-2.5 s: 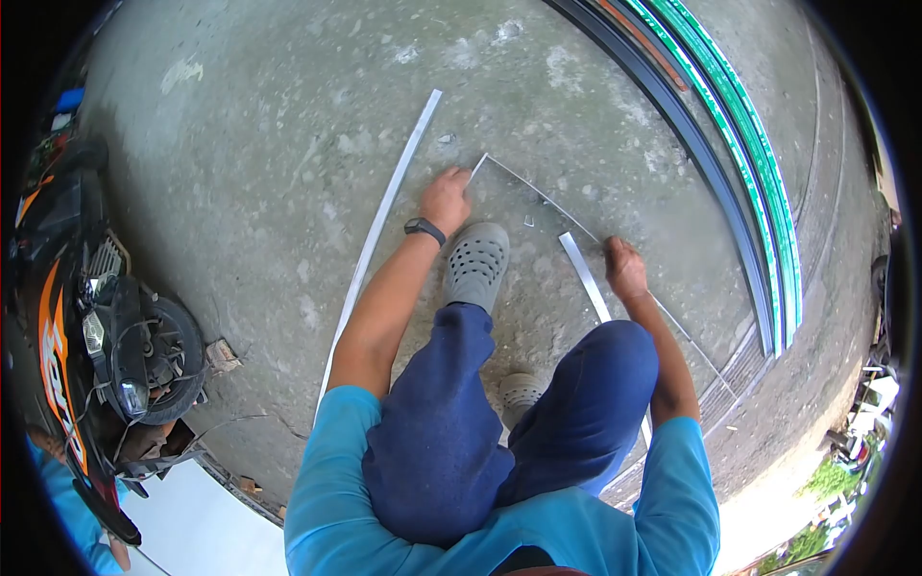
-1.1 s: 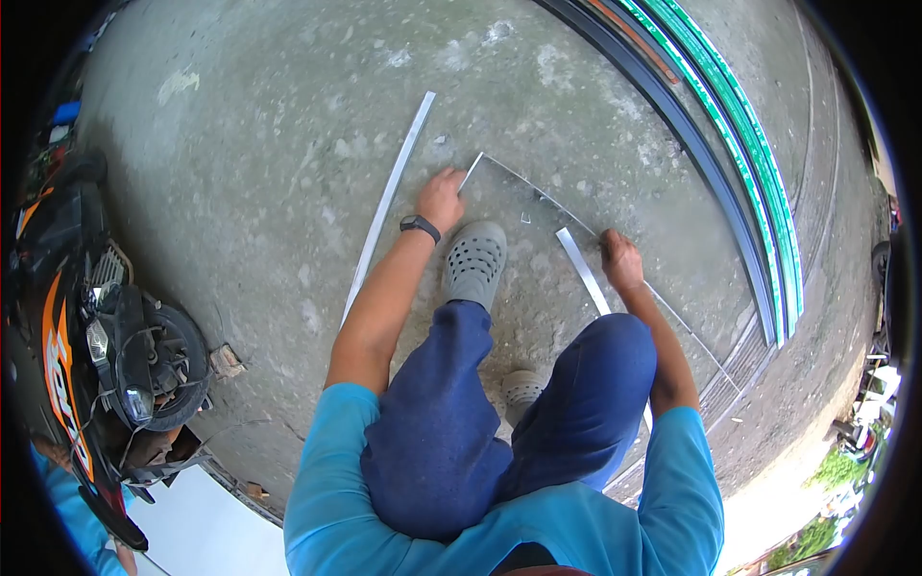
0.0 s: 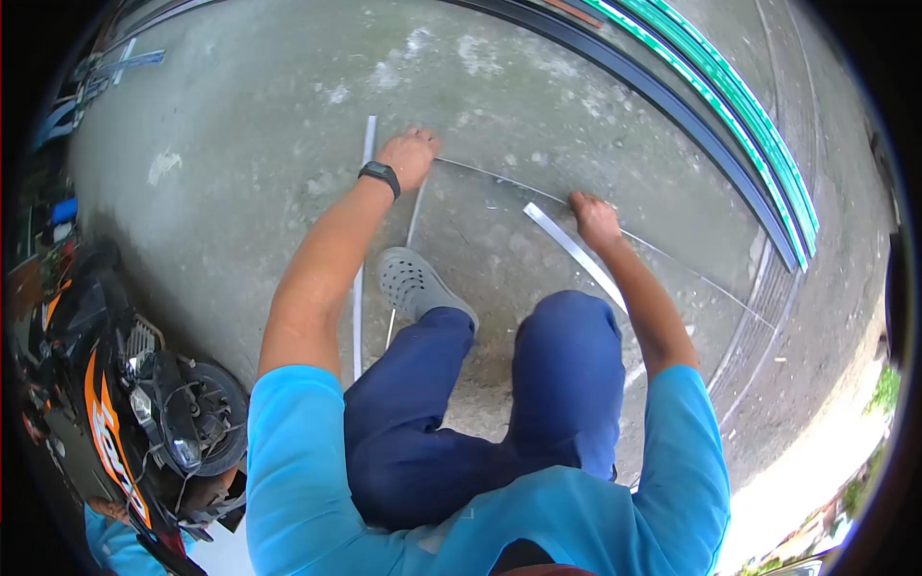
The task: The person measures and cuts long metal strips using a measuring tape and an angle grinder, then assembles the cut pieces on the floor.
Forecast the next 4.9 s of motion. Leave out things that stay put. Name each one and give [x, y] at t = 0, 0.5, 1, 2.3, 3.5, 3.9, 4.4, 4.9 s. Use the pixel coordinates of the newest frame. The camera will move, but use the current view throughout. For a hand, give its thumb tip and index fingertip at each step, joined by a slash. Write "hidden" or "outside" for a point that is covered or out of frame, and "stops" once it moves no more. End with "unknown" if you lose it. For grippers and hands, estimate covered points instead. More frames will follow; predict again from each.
L-shaped metal strip frame: [516, 183] [569, 204] [535, 187] [539, 187] [523, 180] [527, 177] [527, 174] [498, 174]
straight flat metal strip: [602, 279] [602, 279] [602, 279] [580, 282] [247, 257] [239, 232] [349, 303] [379, 334]
left hand: [429, 174]/[436, 151] [483, 173]/[491, 169] [487, 176]/[491, 173] [518, 239]/[536, 235] [189, 281]/[169, 275] [189, 292]/[172, 307] [340, 376]/[342, 378] [376, 416]/[376, 416]
right hand: [582, 213]/[578, 207] [652, 252]/[652, 240] [678, 254]/[675, 248] [671, 251]/[664, 242] [673, 251]/[665, 242] [670, 249]/[663, 240] [664, 247]/[657, 241] [534, 196]/[522, 179]

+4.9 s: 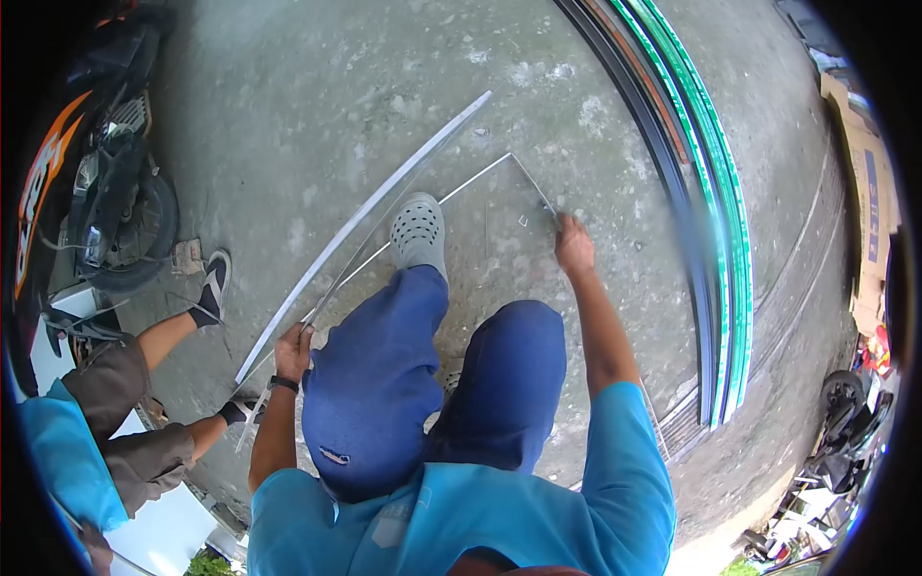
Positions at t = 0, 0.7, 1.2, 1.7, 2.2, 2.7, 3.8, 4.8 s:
L-shaped metal strip frame: [547, 203] [503, 160] [500, 160] [499, 161] [501, 160] [497, 160] [500, 160] [518, 161]
straight flat metal strip: [353, 259] [355, 270] [356, 278] [354, 274] [365, 285] [365, 298] [363, 296] [411, 234]
right hand: [562, 237]/[562, 219] [522, 166]/[519, 146] [517, 167]/[510, 152] [512, 162]/[509, 152] [514, 162]/[510, 151] [516, 159]/[508, 152] [515, 157]/[504, 150] [522, 168]/[524, 154]

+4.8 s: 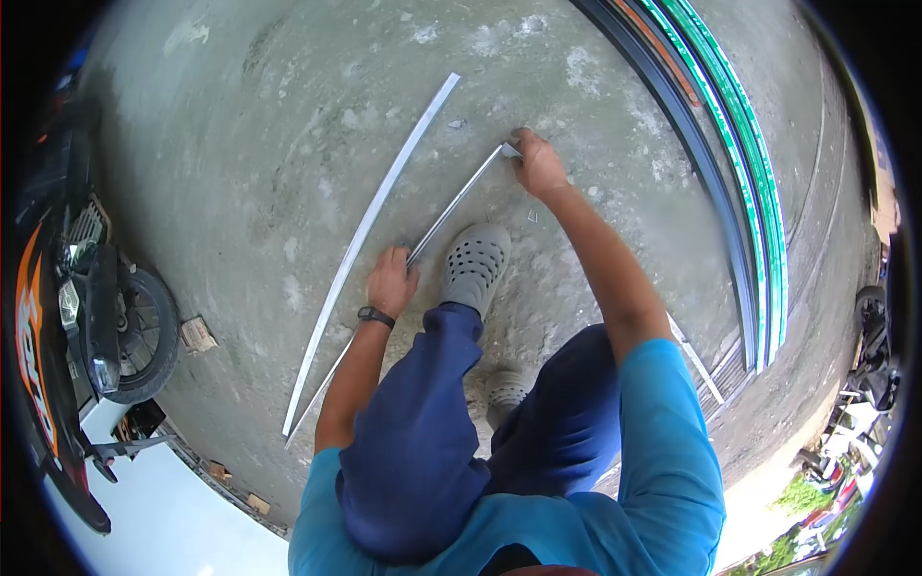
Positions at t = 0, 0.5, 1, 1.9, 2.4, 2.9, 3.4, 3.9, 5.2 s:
L-shaped metal strip frame: [510, 150] [507, 152] [509, 151] [507, 151] [508, 153] [575, 212] [573, 209] [573, 209] [585, 220]
straight flat metal strip: [412, 259] [427, 236] [431, 231] [437, 222] [441, 218] [445, 213] [476, 173] [481, 169] [488, 161]
left hand: [413, 266]/[407, 254] [423, 258]/[419, 240] [429, 243]/[422, 237] [431, 239]/[426, 231] [440, 231]/[434, 225] [445, 224]/[438, 220] [472, 194]/[463, 184] [480, 179]/[473, 173] [476, 184]/[480, 152]

